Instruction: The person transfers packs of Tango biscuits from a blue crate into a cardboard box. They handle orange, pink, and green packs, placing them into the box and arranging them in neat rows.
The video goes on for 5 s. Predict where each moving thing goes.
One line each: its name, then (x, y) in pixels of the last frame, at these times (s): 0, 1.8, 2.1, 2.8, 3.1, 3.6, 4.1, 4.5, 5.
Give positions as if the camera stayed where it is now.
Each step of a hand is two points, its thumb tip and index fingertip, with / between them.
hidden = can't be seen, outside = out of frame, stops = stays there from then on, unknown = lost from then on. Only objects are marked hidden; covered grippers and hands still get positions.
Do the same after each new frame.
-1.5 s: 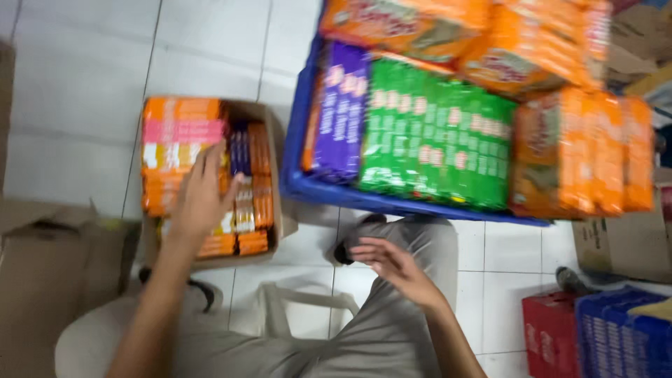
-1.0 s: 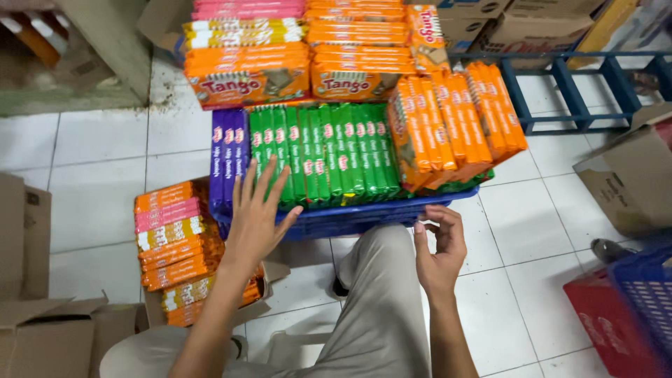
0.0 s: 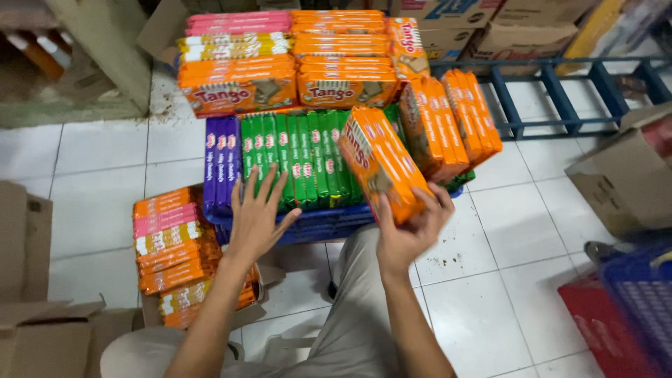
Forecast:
orange Tango pack bundle: (386, 163) (205, 298) (191, 308) stops
orange Tango pack bundle: (433, 126) (433, 126) (433, 126) (425, 138) (315, 187) (176, 258) (170, 274) stops
left hand: (302, 216)/(288, 179) (194, 299)/(189, 311) (161, 318)/(165, 301) (175, 248)/(147, 235) (187, 239)/(179, 228) (143, 277)/(144, 262) (157, 282)/(160, 286) (167, 280)/(170, 293) (164, 282)/(162, 289)
right hand: (385, 200)/(418, 194) (328, 253)/(339, 236) (415, 188)/(437, 174) (409, 169)/(429, 167) (330, 237)/(357, 225) (201, 304)/(212, 274) (275, 266)/(281, 250) (356, 234)/(374, 224) (462, 164)/(524, 145)

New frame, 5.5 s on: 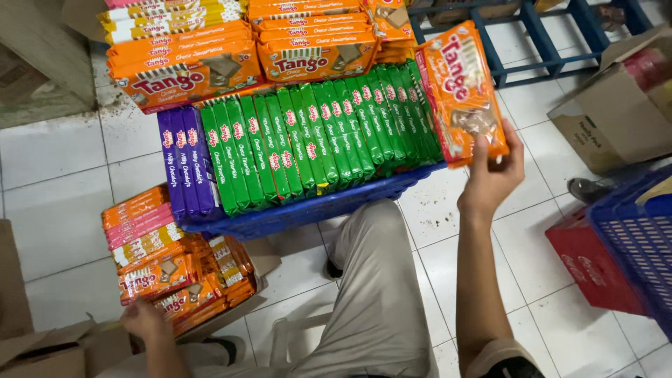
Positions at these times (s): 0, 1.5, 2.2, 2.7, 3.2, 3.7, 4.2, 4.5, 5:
orange Tango pack bundle: (462, 94) (189, 310) (189, 308) (187, 307) (180, 308) (180, 308) (180, 308) (180, 308) hidden
orange Tango pack bundle: (187, 68) (187, 68) (187, 68) (190, 66) (191, 63) (91, 96) (153, 283) (187, 305) (152, 315)
left hand: (137, 302)/(136, 308) (148, 318)/(146, 336) (159, 319)/(171, 322) (132, 328)/(136, 343) (105, 316)/(96, 323) (85, 314)/(76, 315) (56, 373)/(96, 311) (155, 321)/(162, 321) (133, 331)/(135, 342)
right hand: (481, 142)/(500, 129) (218, 316)/(222, 297) (181, 266)/(170, 245) (189, 103)/(167, 50) (185, 108)/(164, 66) (85, 151)/(45, 108) (111, 329)/(127, 286) (163, 334)/(180, 305) (242, 311)/(239, 294)

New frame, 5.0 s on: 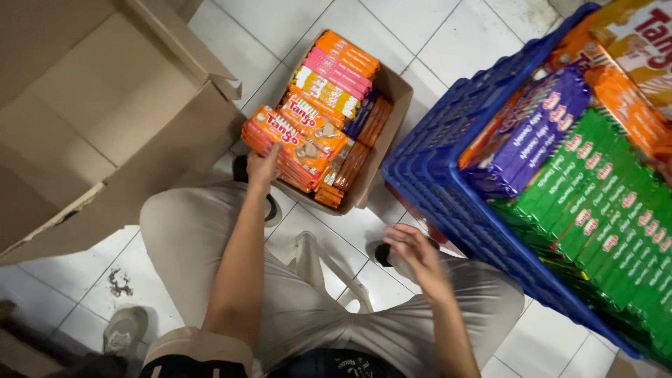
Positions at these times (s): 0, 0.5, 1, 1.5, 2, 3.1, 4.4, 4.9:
orange Tango pack bundle: (289, 142) (299, 143) (302, 150) (297, 152) stops
orange Tango pack bundle: outside outside outside outside outside (352, 109) (344, 94) (345, 96)
left hand: (288, 146)/(271, 149) (296, 150)/(290, 158) (300, 147)/(263, 139) (325, 136)/(308, 122) (359, 152)/(354, 134) (335, 144)/(310, 122) (364, 156)/(370, 130) (385, 141)/(387, 124)
right hand: (400, 250)/(399, 230) (630, 306)/(620, 276) outside outside (602, 254)/outside (360, 119)/(369, 98) (540, 241)/(529, 224) outside

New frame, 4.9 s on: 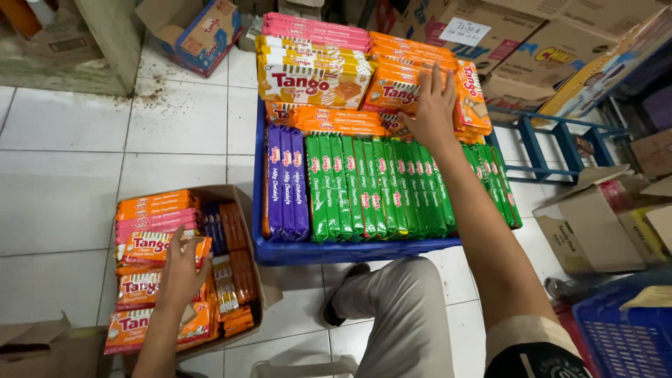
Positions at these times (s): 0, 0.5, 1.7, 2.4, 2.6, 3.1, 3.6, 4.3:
orange Tango pack bundle: (407, 87) (407, 92) (196, 304) (149, 273) (156, 273) (151, 275) (138, 282) (139, 277)
yellow and white Tango pack bundle: (313, 76) (313, 76) (313, 76) (313, 76) (313, 76) (312, 71) (302, 69) (299, 75)
left hand: (210, 260)/(203, 246) (205, 261)/(198, 246) (195, 327)/(200, 300) (168, 267)/(163, 272) (172, 275)/(147, 288) (161, 260)/(106, 279) (146, 257)/(122, 262) (145, 261)/(130, 262)
right hand: (403, 116)/(426, 74) (404, 118)/(419, 74) (208, 304)/(223, 288) (258, 337)/(246, 309) (293, 304)/(277, 281) (305, 104)/(311, 62) (303, 101)/(300, 48) (301, 108)/(301, 56)

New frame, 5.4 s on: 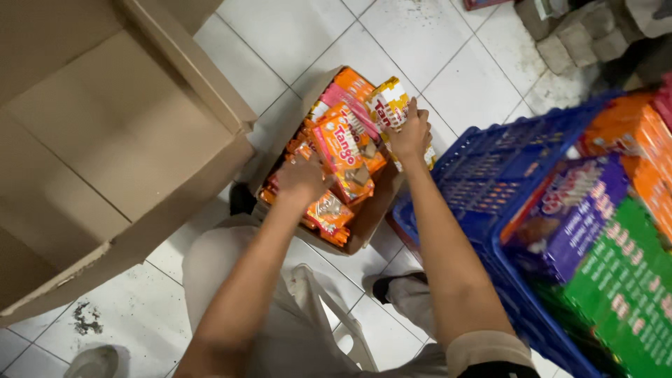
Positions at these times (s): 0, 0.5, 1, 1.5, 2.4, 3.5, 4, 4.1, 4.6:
orange Tango pack bundle: (341, 150) (339, 143) (352, 142) (361, 150) (354, 157) (350, 144) hidden hidden hidden
yellow and white Tango pack bundle: (397, 118) (370, 109) (374, 111) stops
pink Tango pack bundle: outside outside outside outside outside (376, 200) (345, 159) (351, 154) (364, 159)
left hand: (332, 184)/(312, 162) (347, 178)/(325, 164) (348, 179)/(331, 163) (368, 183)/(357, 153) (396, 177)/(395, 156) (394, 174)/(375, 160) (348, 177)/(324, 146) (350, 180)/(330, 141) (390, 198)/(401, 160)
right hand: (385, 132)/(415, 105) (360, 127)/(379, 95) (394, 160)/(421, 130) outside outside (377, 207)/(379, 195) (349, 171)/(352, 162) (357, 170)/(355, 167) (631, 347)/(628, 314)

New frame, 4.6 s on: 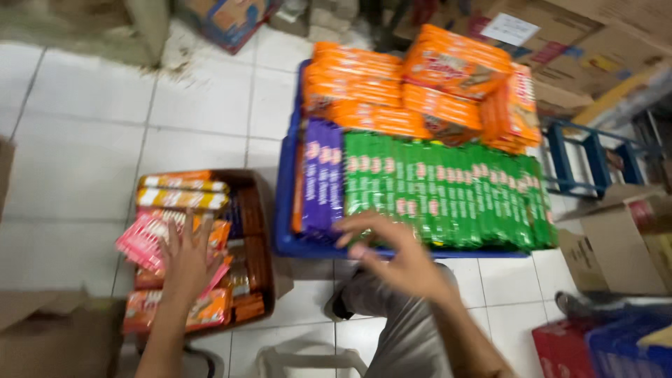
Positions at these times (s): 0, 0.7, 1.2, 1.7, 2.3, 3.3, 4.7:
pink Tango pack bundle: (168, 250) (166, 246) (167, 258) (172, 259) (166, 264) (170, 267) (150, 261)
orange Tango pack bundle: (456, 63) (444, 62) (408, 81) (194, 207) (183, 220) (184, 228) (184, 228)
orange Tango pack bundle: (512, 108) (512, 108) (512, 108) (512, 108) (512, 108) (512, 108) (423, 186)
left hand: (223, 256)/(204, 223) (231, 255)/(215, 231) (214, 255)/(184, 234) (200, 274)/(180, 248) (200, 283)/(176, 254) (210, 263)/(181, 236) (220, 281)/(201, 259)
right hand: (349, 254)/(334, 232) (453, 93)/(470, 41) (407, 125)/(425, 104) (208, 243)/(220, 193) (207, 238)/(209, 202) (266, 320)/(247, 279) (417, 279)/(458, 215)

